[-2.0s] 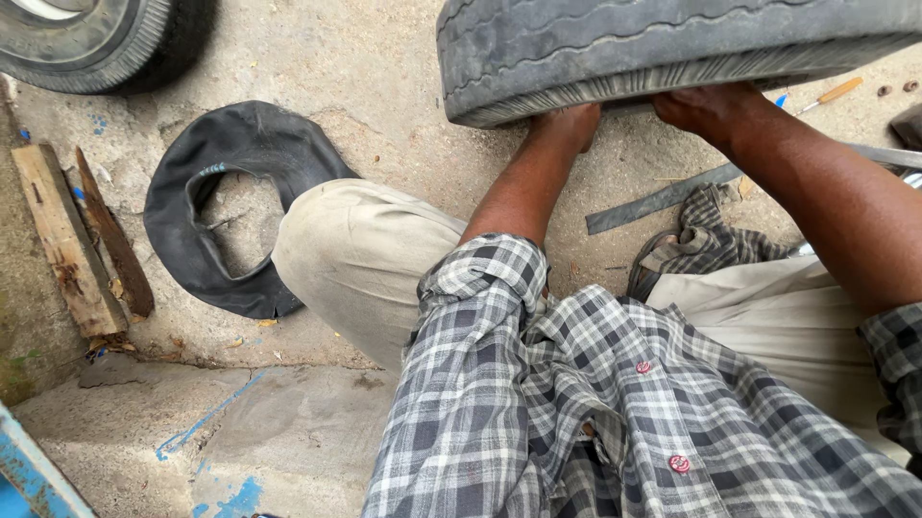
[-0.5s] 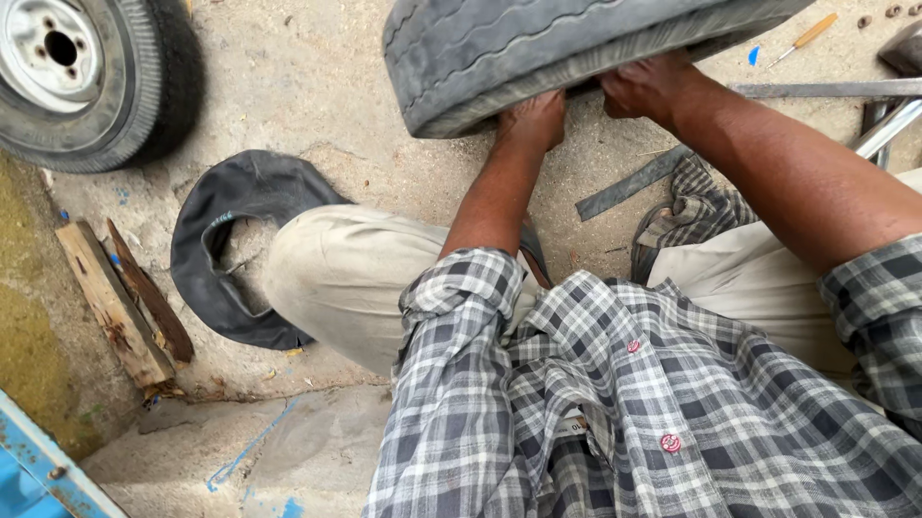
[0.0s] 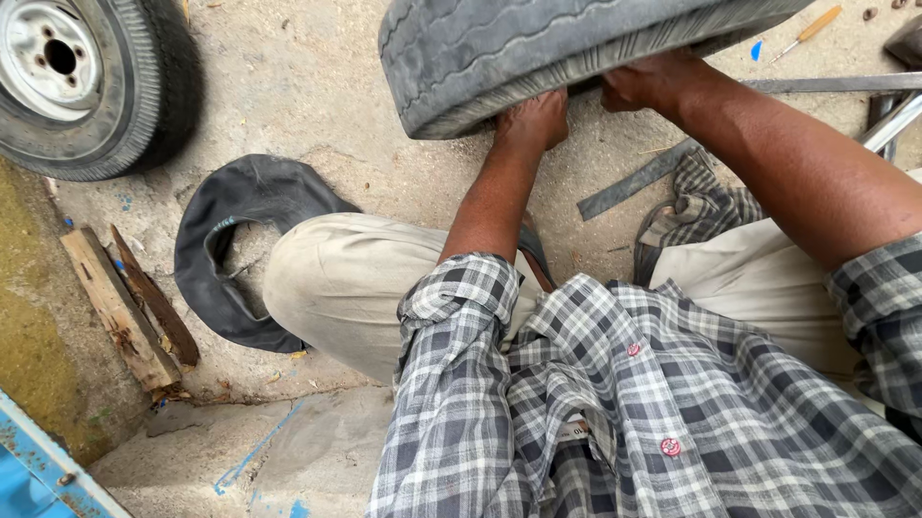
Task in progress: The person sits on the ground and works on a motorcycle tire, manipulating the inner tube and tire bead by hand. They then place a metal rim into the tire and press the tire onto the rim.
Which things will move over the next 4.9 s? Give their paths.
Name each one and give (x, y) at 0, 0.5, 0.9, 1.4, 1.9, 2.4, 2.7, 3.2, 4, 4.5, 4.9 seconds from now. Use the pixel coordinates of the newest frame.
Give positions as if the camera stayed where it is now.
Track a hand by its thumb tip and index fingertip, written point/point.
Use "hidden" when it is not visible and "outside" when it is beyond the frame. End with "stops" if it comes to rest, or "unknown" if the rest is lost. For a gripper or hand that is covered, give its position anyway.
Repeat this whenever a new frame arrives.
worn grey-black rimless tire: (576, 50) (569, 51) (558, 57) (580, 57) (572, 54) (570, 47) (567, 49) (564, 53) (556, 54) (536, 56) (499, 61)
left hand: (550, 116)/(555, 89) (553, 105)/(555, 75) (552, 101)/(554, 73) (554, 89)/(556, 61) (552, 89)/(554, 63) (546, 92)/(548, 68) (547, 93)/(549, 70) (548, 91)/(550, 69) (537, 122)/(538, 101) (542, 114)/(540, 88) (538, 120)/(537, 111)
right hand: (600, 78)/(601, 64) (599, 70)/(598, 58) (598, 73)/(597, 62) (595, 71)/(592, 60) (590, 71)/(586, 61) (595, 67)/(591, 57) (590, 67)/(586, 57) (587, 68)/(582, 58) (572, 51)/(567, 43) (589, 72)/(588, 59) (593, 89)/(595, 77)

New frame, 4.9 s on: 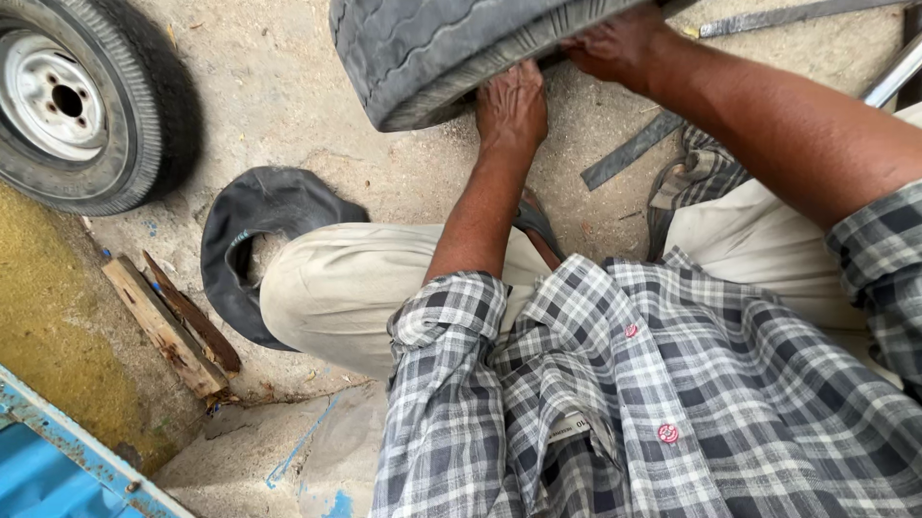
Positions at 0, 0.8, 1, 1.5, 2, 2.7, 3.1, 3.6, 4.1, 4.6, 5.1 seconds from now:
worn grey-black rimless tire: (475, 43) (442, 78) (425, 84) (444, 74) (514, 41) (582, 32) (585, 9) (546, 4) (512, 15) (512, 41) (512, 45)
left hand: (523, 102)/(522, 91) (524, 105)/(523, 75) (522, 102)/(520, 83) (533, 88)/(532, 79) (522, 79)/(522, 61) (544, 43)/(545, 35) (490, 172)/(385, 64) (536, 40)/outside (521, 11)/outside (491, 106)/(483, 86) (498, 93)/(490, 81)
right hand: (580, 59)/(582, 44) (609, 65)/(581, 54) (605, 79)/(580, 66) (588, 83)/(571, 66) (615, 63)/(607, 43) (622, 55)/(606, 35) (563, 64)/(550, 18) (523, 76)/(505, 30) (551, 54)/(536, 34) (553, 49)/(545, 35) (547, 56)/(546, 45)

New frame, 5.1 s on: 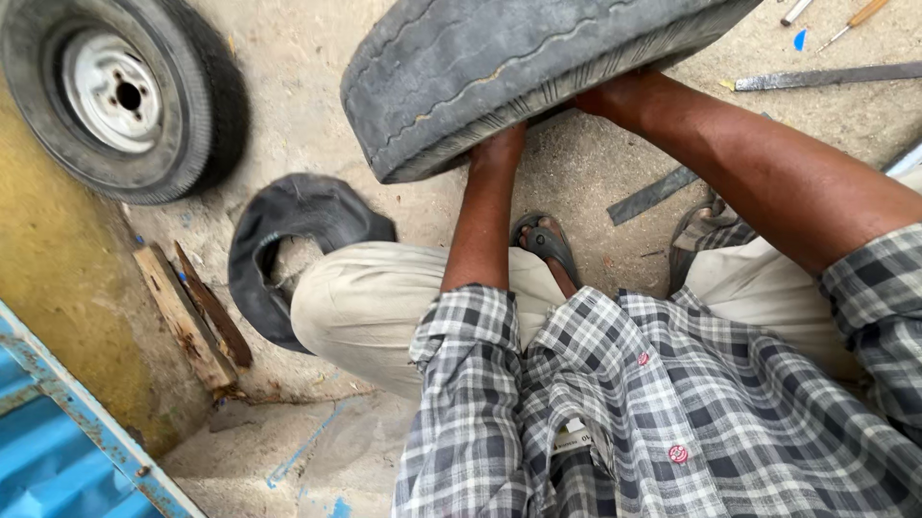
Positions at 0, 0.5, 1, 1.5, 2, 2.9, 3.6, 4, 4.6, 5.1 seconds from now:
worn grey-black rimless tire: (530, 69) (531, 73) (534, 74) (535, 66) (538, 70) (528, 77) (552, 62) (565, 64) (562, 90) (524, 98)
left hand: (514, 113)/(507, 101) (515, 112)/(508, 105) (505, 100)/(500, 99) (506, 108)/(500, 110) (516, 105)/(505, 105) (505, 124)/(510, 127) (517, 141)/(517, 141) (509, 145)/(513, 131) (504, 146)/(508, 128) (513, 133)/(516, 126)
right hand: (563, 82)/(562, 71) (567, 82)/(572, 72) (555, 91)/(566, 86) (555, 107)/(571, 107) (558, 127)/(581, 122) (569, 85)/(576, 84) (534, 88)/(534, 86) (550, 91)/(547, 89) (572, 92)/(564, 89) (591, 87)/(578, 86)

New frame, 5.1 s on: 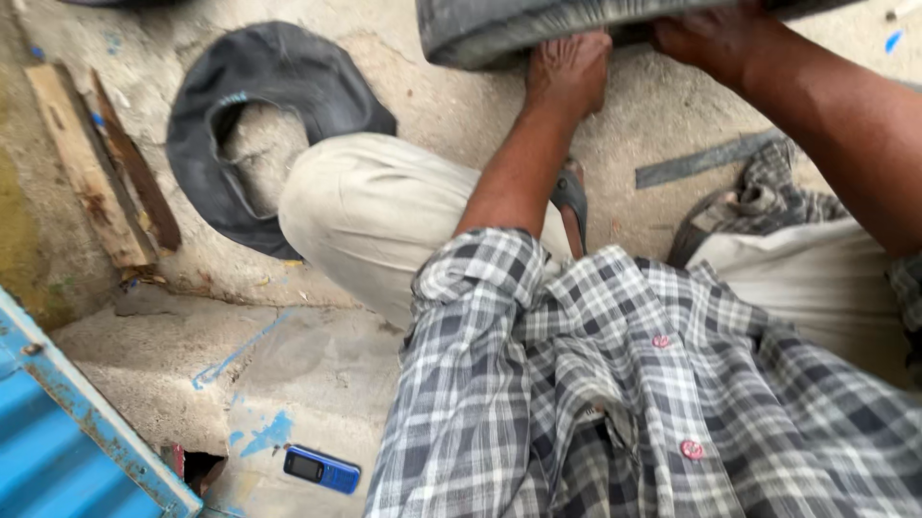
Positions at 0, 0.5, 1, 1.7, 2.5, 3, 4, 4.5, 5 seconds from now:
worn grey-black rimless tire: (605, 17) (652, 0) (626, 1) outside outside outside outside outside outside
left hand: (581, 57)/(585, 49) (582, 53)/(586, 44) (584, 44)/(586, 36) (588, 41)/(591, 34) (585, 47)/(588, 39) (603, 30)/(603, 30) (615, 41)/(619, 29) (622, 22)/(626, 12) (613, 26)/(619, 17)
right hand: (683, 28)/(668, 22) (656, 7)/(651, 3) (656, 18)/(659, 13) (647, 21)/(650, 9) (650, 35)/(651, 1) (692, 42)/outside (690, 39)/(701, 51) outside (686, 22)/(695, 31)

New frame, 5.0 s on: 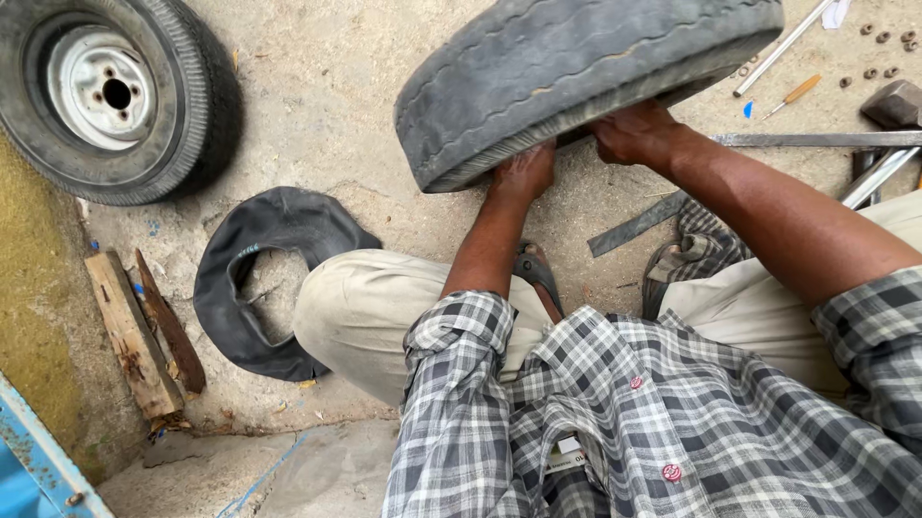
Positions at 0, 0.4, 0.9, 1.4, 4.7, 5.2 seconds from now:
worn grey-black rimless tire: (588, 81) (570, 80) (541, 113) (544, 81) (576, 78) (573, 76)
left hand: (543, 140)/(548, 132) (552, 147)/(551, 137) (546, 159)/(550, 130) (624, 202)/(603, 152) (669, 36)/outside unknown
right hand: (599, 128)/(608, 134) (594, 122)/(602, 127) (583, 110)/(572, 88) (582, 121)/(572, 62) (608, 109)/(610, 81) (617, 121)/(619, 105)

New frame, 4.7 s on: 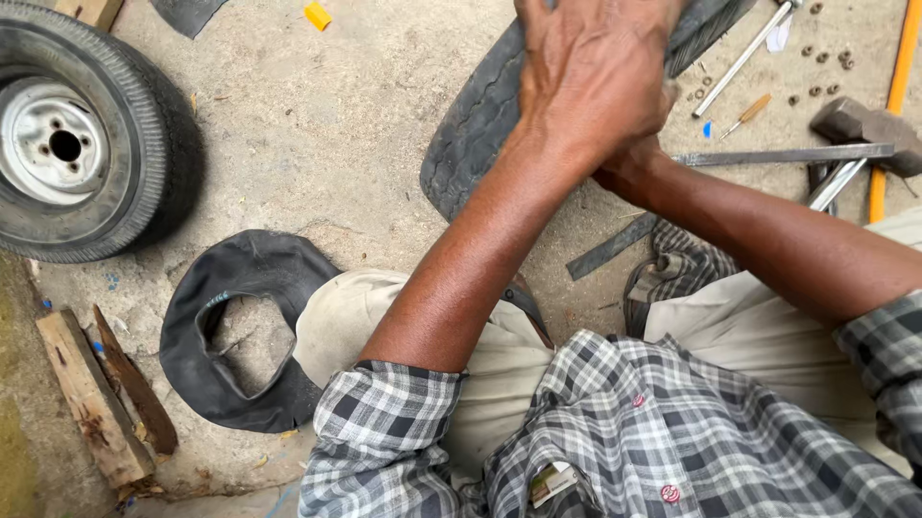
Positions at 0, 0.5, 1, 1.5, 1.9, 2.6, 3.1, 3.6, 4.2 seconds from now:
worn grey-black rimless tire: (555, 108) (545, 104) (537, 101) (560, 76) (566, 86) (572, 66) (585, 53) (574, 74) (561, 60)
right hand: (583, 132)/(582, 105) (593, 142)/(592, 126) (598, 136)/(587, 121) (582, 153)/(569, 135) (559, 214)/(520, 179) (556, 206)/(518, 155) (525, 198)/(507, 154) (521, 198)/(504, 177) (532, 156)/(515, 132)

